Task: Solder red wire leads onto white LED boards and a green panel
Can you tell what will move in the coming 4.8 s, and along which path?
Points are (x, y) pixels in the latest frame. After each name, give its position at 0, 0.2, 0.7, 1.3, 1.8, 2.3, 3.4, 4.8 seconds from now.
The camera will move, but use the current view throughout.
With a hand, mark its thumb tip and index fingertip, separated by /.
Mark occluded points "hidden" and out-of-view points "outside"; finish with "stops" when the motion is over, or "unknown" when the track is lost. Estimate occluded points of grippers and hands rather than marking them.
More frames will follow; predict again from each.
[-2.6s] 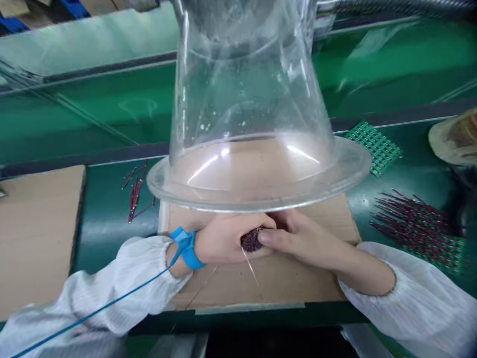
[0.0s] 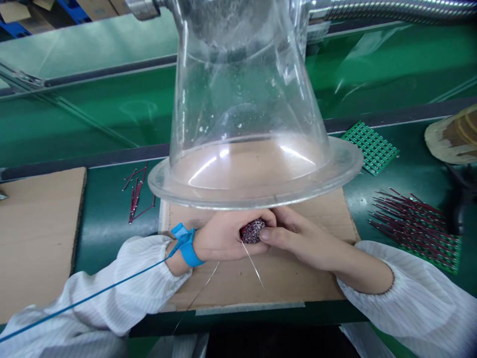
bundle of red wires: (252, 232) (252, 232) (255, 241) (258, 250) (265, 240) (259, 235) (255, 235) (255, 235)
thin silver solder wire: (251, 262) (251, 261) (250, 261) (256, 270) (263, 273) (259, 266) (256, 260) (255, 263)
left hand: (268, 238)/(269, 234) (269, 235)/(271, 233) (273, 240)/(269, 238) (275, 246)/(274, 240) (266, 238)/(272, 243) (268, 235)/(272, 234) (269, 235)/(271, 235) (274, 241)/(271, 234)
right hand: (254, 232)/(236, 204) (258, 227)/(238, 204) (255, 230)/(240, 208) (247, 243)/(237, 209) (248, 253)/(234, 208) (248, 248)/(236, 203) (251, 232)/(237, 203) (249, 239)/(239, 204)

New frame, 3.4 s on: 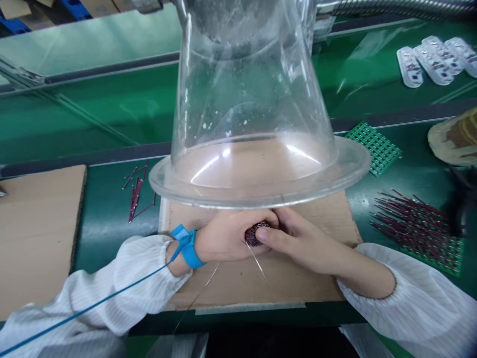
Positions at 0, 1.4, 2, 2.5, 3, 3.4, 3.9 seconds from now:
thin silver solder wire: (256, 261) (256, 263) (256, 263) (248, 266) (254, 272) (259, 268) (260, 262)
left hand: (270, 235)/(272, 236) (275, 242)/(272, 235) (268, 237)/(274, 237) (276, 232)/(271, 233) (292, 241)/(273, 237) (296, 231)/(274, 234) (284, 227)/(272, 230)
right hand: (252, 232)/(238, 203) (251, 239)/(240, 204) (244, 244)/(240, 207) (267, 207)/(243, 200) (243, 261)/(243, 187) (255, 267)/(242, 187) (250, 253)/(241, 191)

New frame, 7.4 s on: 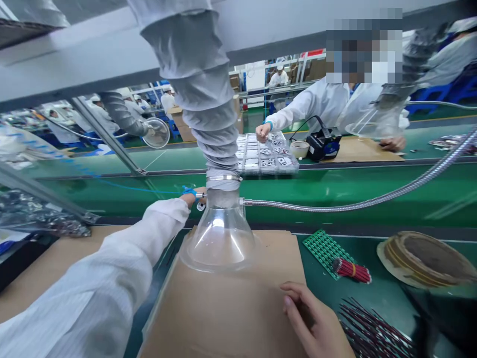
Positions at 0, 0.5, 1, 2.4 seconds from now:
white oval LED board: hidden hidden (231, 283) (248, 283)
white oval LED board: hidden hidden (196, 275) (234, 282)
right hand: (285, 300)/(279, 293) (287, 294)/(283, 293) (250, 320)/(237, 298) (237, 310)/(232, 289)

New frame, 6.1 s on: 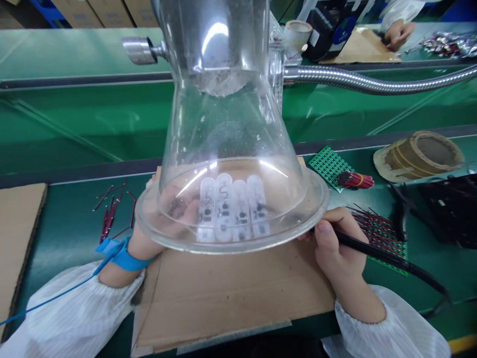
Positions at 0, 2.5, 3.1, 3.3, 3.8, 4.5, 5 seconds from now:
black soldering iron: (339, 237) (314, 249) (299, 230) (298, 234) (293, 232) (293, 236) (276, 237)
right hand: (314, 220)/(309, 225) (297, 232)/(295, 230) (274, 216)/(267, 214) (267, 220)/(262, 214) (268, 215)/(263, 215) (259, 221)/(262, 220) (252, 222)/(250, 231)

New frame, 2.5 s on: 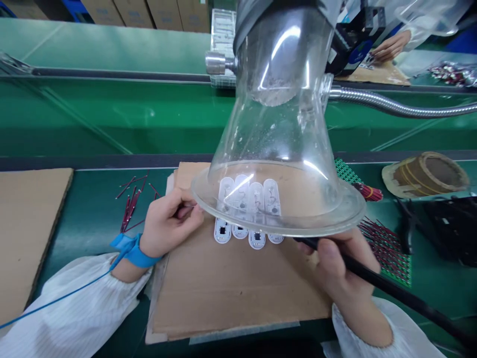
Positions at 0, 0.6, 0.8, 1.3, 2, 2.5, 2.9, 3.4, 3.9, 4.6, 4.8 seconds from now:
black soldering iron: (332, 253) (317, 234) (316, 237) (312, 235) (312, 239) (294, 239) (290, 242) (287, 238) (294, 239) (356, 293) (352, 293)
thin silver solder wire: hidden (205, 203) (205, 203) (204, 201) (203, 202) (203, 202) (204, 205) (202, 202) (197, 201) (251, 238) (260, 241)
right hand: (316, 236)/(311, 234) (292, 219)/(285, 217) (285, 222)/(280, 216) (289, 218)/(281, 217) (279, 223)/(280, 222) (271, 223)/(267, 232) (265, 227)/(264, 229) (261, 226)/(260, 226) (274, 225)/(266, 226) (335, 275)/(339, 275) (329, 277)/(333, 275)

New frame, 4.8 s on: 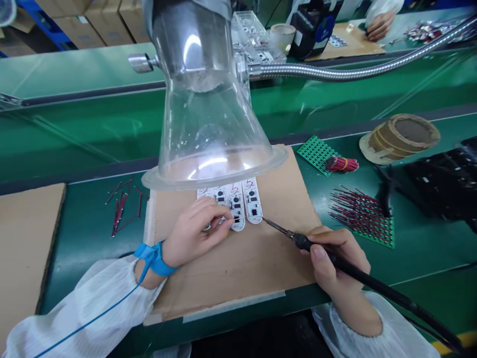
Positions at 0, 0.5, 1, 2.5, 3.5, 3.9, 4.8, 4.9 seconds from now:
black soldering iron: (328, 256) (324, 255) (321, 255) (302, 259) (297, 258) (294, 260) (281, 242) (280, 242)
thin silver solder wire: (236, 220) (237, 220) (237, 220) (226, 226) (225, 226) (223, 225) (204, 219) (205, 219)
left hand: (229, 219)/(230, 221) (231, 220)/(232, 223) (230, 221)/(232, 223) (219, 226)/(219, 229) (218, 225)/(218, 229) (217, 225)/(217, 230) (195, 222)/(195, 223) (196, 221)/(197, 222)
right hand: (307, 246)/(311, 243) (303, 245)/(307, 242) (299, 244)/(303, 242) (287, 249)/(287, 248) (280, 252)/(282, 247) (277, 254)/(279, 248) (268, 238)/(270, 233) (267, 237)/(269, 233)

